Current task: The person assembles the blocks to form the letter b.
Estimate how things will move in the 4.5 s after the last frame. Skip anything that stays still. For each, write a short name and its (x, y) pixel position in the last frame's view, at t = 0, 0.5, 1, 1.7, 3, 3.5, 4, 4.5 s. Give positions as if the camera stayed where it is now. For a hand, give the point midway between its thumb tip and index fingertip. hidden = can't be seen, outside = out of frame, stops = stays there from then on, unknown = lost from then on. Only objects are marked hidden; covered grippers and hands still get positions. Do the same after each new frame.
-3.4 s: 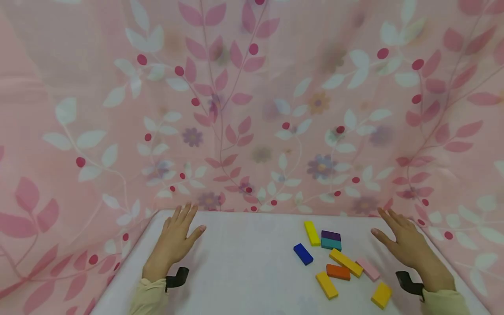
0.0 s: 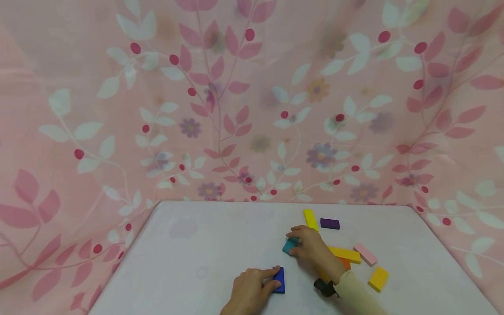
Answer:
dark blue block: (279, 280) (270, 269) stops
teal block: (291, 246) (270, 246) stops
left hand: (281, 279) (270, 266) (266, 264) (262, 263) (262, 260) (271, 260) stops
right hand: (287, 247) (266, 247) stops

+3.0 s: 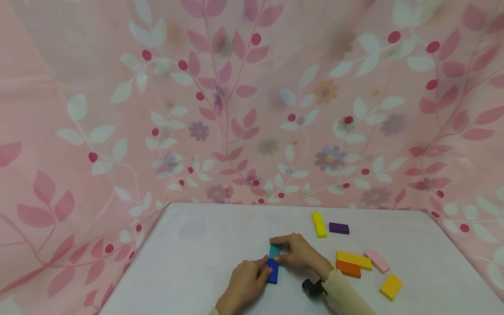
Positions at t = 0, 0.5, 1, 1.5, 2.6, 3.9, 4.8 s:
bright lemon-yellow block: (320, 225) (320, 225) (320, 225) (320, 225) (321, 229) (307, 228) (276, 228)
short golden-yellow block: (333, 278) (333, 278) (333, 278) (333, 278) (333, 278) (316, 274) (289, 277)
right hand: (270, 253) (271, 253) (270, 253) (271, 252) (325, 247) (306, 238) (275, 237)

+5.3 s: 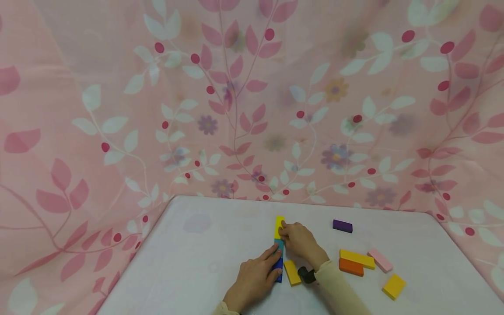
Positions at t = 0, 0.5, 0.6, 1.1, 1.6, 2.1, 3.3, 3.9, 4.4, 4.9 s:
long golden-yellow block: (357, 259) (357, 259) (357, 259) (357, 259) (357, 259) (357, 259) hidden (354, 259) (350, 256) (346, 262)
orange block: (351, 267) (351, 267) (351, 267) (351, 267) (351, 267) (351, 267) (351, 268) (348, 265) (338, 257) (327, 242)
left hand: (283, 263) (283, 270) stops
right hand: (279, 237) (278, 242) (277, 243) (278, 243) (278, 243) (278, 243) (338, 268) (342, 264) (334, 260) (328, 243)

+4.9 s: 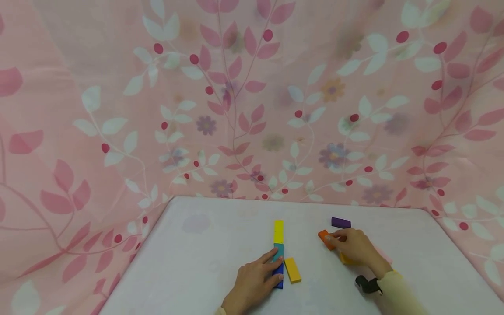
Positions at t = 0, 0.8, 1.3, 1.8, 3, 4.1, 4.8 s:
long golden-yellow block: (345, 259) (341, 259) (317, 253) (313, 253) (290, 216) (285, 208) (279, 207)
right hand: (327, 240) (342, 267) (312, 259) (310, 253) (287, 219) (282, 209) (277, 209)

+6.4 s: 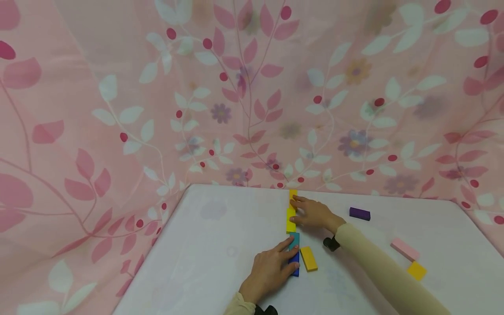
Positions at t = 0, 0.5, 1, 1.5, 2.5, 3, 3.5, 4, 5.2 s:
right hand: (289, 212) (291, 212) (292, 214) (292, 214) (292, 216) (289, 215) (289, 216) (289, 214) (305, 259)

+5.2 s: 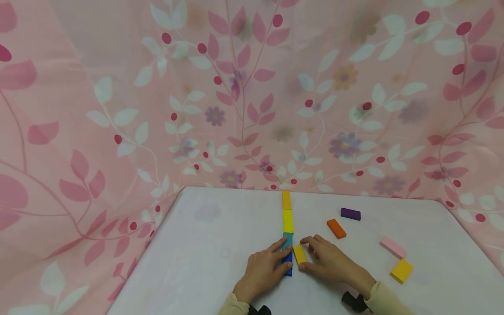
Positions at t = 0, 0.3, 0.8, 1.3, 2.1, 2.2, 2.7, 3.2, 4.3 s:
short golden-yellow block: (300, 255) (304, 252) (309, 236) (306, 228) (301, 228) stops
right hand: (298, 258) (302, 255) (310, 239) (308, 230) (304, 229) (304, 229) (311, 222) (309, 226) (336, 232)

